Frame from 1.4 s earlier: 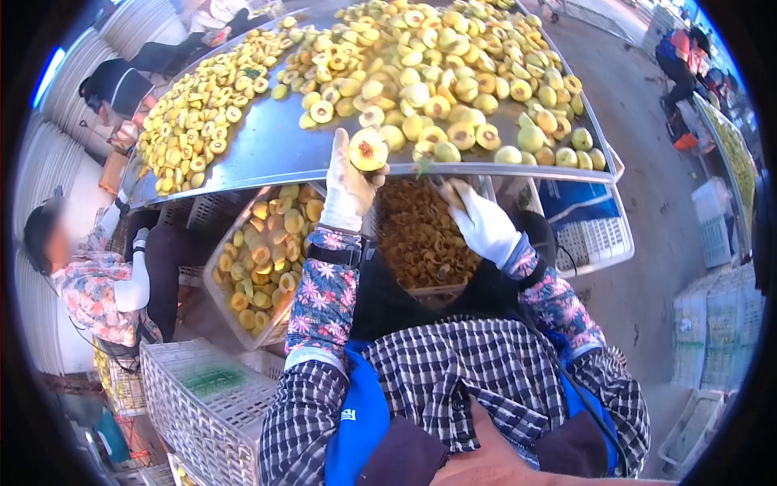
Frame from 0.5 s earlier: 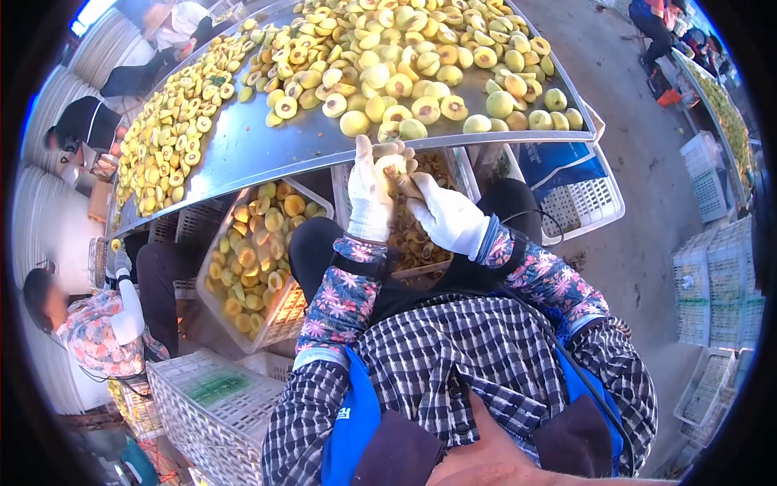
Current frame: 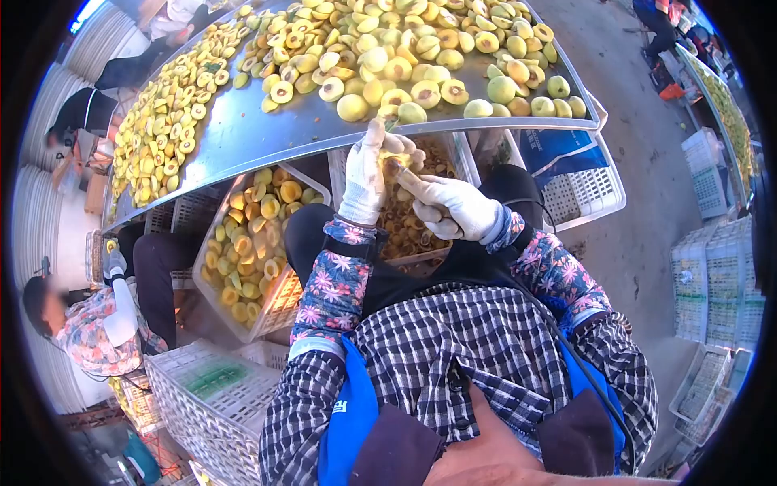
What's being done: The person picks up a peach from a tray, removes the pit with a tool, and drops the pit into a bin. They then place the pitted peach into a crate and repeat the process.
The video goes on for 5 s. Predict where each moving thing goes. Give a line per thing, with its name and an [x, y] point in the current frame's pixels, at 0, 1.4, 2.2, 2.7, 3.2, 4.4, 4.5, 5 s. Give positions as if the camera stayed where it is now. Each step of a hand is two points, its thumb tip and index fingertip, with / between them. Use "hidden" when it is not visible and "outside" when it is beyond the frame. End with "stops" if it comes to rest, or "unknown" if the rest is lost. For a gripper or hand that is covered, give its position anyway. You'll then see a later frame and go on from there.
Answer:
wooden-handled pitting tool: [407, 180] [405, 146] [406, 159] [409, 171] [419, 181] [421, 199] [425, 201] [416, 210]
yellow peach half: [352, 108] [344, 128] [382, 147] [397, 149] [405, 162] [309, 197] stops
left hand: [371, 122]/[392, 148] [306, 114]/[348, 108] [340, 118]/[377, 119] [379, 132]/[392, 131] [405, 148]/[407, 145] [305, 212]/[297, 195] [307, 209]/[295, 194] [319, 200]/[311, 192]
right hand: [415, 178]/[406, 199] [414, 171]/[412, 143] [412, 183]/[420, 150] [414, 198]/[422, 183] [417, 196]/[423, 196] [423, 213]/[425, 215] [426, 214]/[430, 216] [417, 220]/[426, 225]

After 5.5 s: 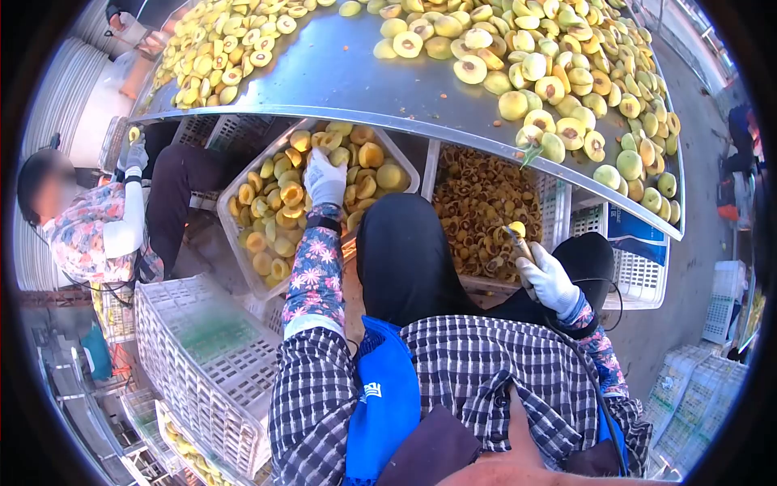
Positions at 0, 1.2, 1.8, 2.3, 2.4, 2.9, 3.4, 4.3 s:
wooden-handled pitting tool: [521, 248] [543, 229] [580, 202] [561, 210] [563, 203] [552, 216] [537, 229] [533, 221]
yellow peach half: [529, 137] [527, 133] [552, 176] [547, 190] [554, 187] [536, 193] [522, 207] [531, 200]
left hand: [346, 164]/[326, 150] [537, 141]/[509, 131] [544, 145]/[561, 140] [547, 162]/[555, 161] [546, 168]/[557, 158] [525, 162]/[545, 164] [526, 160]/[535, 192] [532, 169]/[538, 184]
right hand: [518, 262]/[525, 267] [539, 253]/[544, 222] [573, 223]/[590, 198] [554, 232]/[570, 211] [556, 227]/[569, 207] [549, 234]/[563, 211] [535, 247]/[544, 227] [528, 240]/[532, 229]

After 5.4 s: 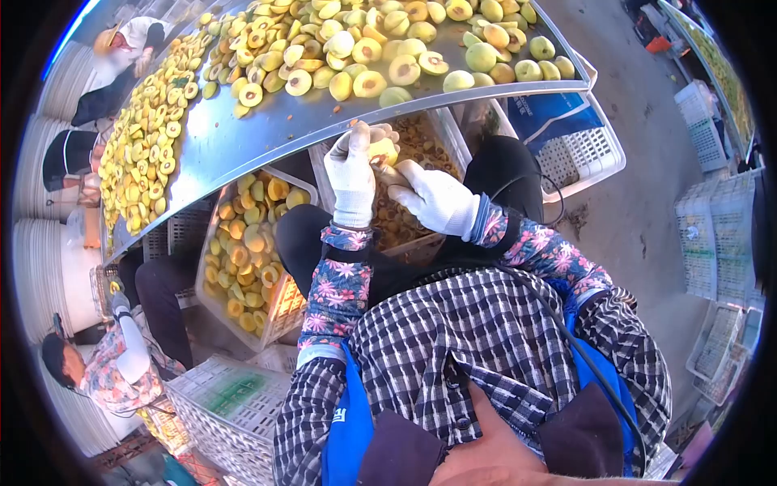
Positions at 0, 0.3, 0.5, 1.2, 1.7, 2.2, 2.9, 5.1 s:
wooden-handled pitting tool: [390, 174] [386, 177] [387, 177] [389, 176] [394, 184] [403, 199] [409, 214] [413, 166]
yellow peach half: [381, 153] [375, 153] [372, 154] [385, 157] [389, 165] [215, 231] hidden hidden
yellow peach half: [369, 85] [369, 85] [369, 85] [369, 85] [369, 85] [369, 85] [369, 85] [280, 178]
left hand: [362, 128]/[381, 135] [338, 130]/[361, 132] [363, 151]/[357, 136] [356, 153]/[371, 132] [360, 144]/[375, 136] [213, 220]/[206, 212] [308, 103]/[301, 85] [269, 170]/[271, 158]
right hand: [394, 193]/[402, 181] [390, 195]/[395, 185] [387, 205]/[386, 194] [395, 191]/[395, 188] [402, 189]/[400, 217] [414, 215]/[404, 191] [419, 229]/[413, 207] [419, 178]/[419, 187]

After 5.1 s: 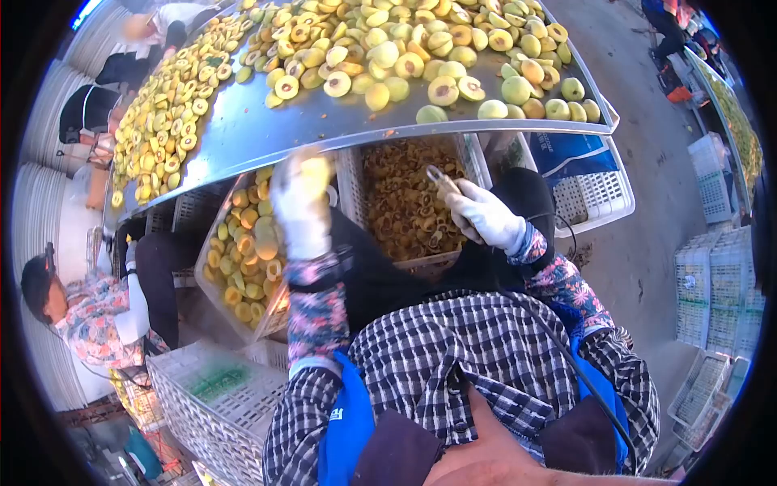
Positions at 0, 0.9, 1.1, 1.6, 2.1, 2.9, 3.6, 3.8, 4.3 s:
wooden-handled pitting tool: [444, 185] [455, 174] [462, 174] [430, 157] [417, 169] [417, 187] [439, 212] [441, 215] [457, 217]
yellow peach half: hidden hidden hidden [393, 138] [402, 151] [410, 168] hidden hidden hidden
left hand: [305, 164]/[308, 152] [429, 101]/[411, 91] [411, 71]/[414, 78] [353, 114]/[387, 105] [361, 127]/[393, 124] [386, 126]/[406, 146] [288, 200]/[274, 195] [303, 132]/[302, 127] [450, 100]/[432, 90]
right hand: [449, 197]/[447, 205] [452, 190]/[445, 188] [461, 191]/[451, 189] [436, 182]/[445, 155] [427, 192]/[433, 171] [436, 196]/[417, 215] [442, 229]/[452, 226] [444, 232]/[450, 227] [457, 232]/[460, 228]

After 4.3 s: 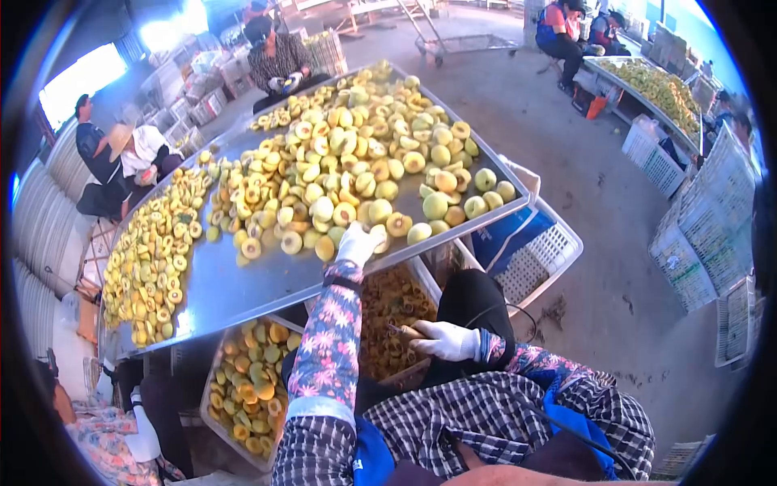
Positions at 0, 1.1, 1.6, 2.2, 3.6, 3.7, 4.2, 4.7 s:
wooden-handled pitting tool: [410, 332] [379, 294] [376, 304] [386, 295] [380, 308] [377, 313] [369, 323] [394, 319]
yellow peach half: [378, 238] [350, 289] [355, 301] [354, 293] [357, 303] [360, 305] [347, 308] hidden
left hand: [383, 235]/[368, 229] [324, 278]/[340, 260] [331, 284]/[348, 277] [337, 290]/[343, 272] [331, 289]/[354, 282] [334, 293]/[352, 286] [320, 291]/[341, 291] [296, 272]/[280, 259]
right hand: [412, 344]/[417, 339] [384, 311]/[388, 290] [383, 322]/[390, 306] [390, 311]/[393, 294] [384, 325]/[392, 318] [381, 326]/[390, 320] [384, 324]/[382, 343] [399, 328]/[408, 330]

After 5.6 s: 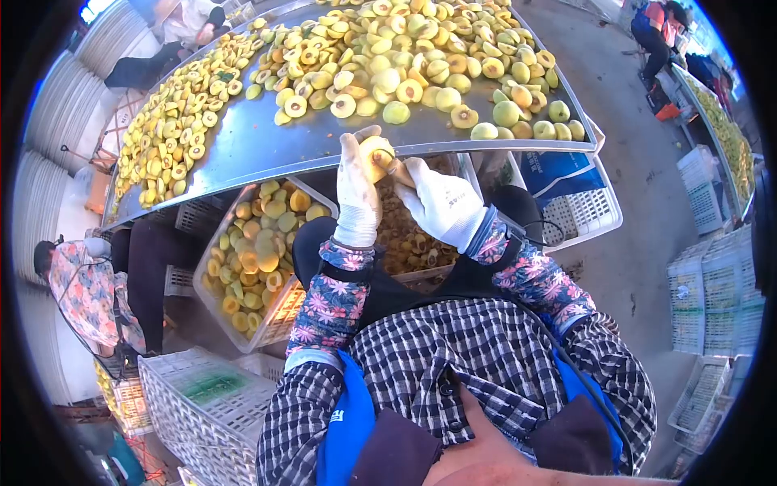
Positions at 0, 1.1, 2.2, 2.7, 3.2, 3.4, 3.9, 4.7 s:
wooden-handled pitting tool: [399, 173] [450, 211] [409, 161] [417, 175] [411, 184] [413, 186] [414, 203] [414, 206]
yellow-green peach half: [396, 112] [396, 112] [384, 151] [393, 163] [392, 176] [389, 178] [399, 185] [406, 185]
left hand: [338, 140]/[374, 133] [325, 140]/[305, 125] [346, 134]/[379, 123] [364, 154]/[391, 136] [363, 150]/[399, 151] [361, 145]/[400, 150] [374, 148]/[409, 170] [385, 157]/[402, 167]
right hand: [401, 192]/[412, 173] [454, 226]/[463, 224] [410, 184]/[420, 160] [419, 195]/[426, 169] [419, 203]/[423, 178] [418, 208]/[425, 190] [418, 221]/[425, 215] [427, 207]/[417, 229]

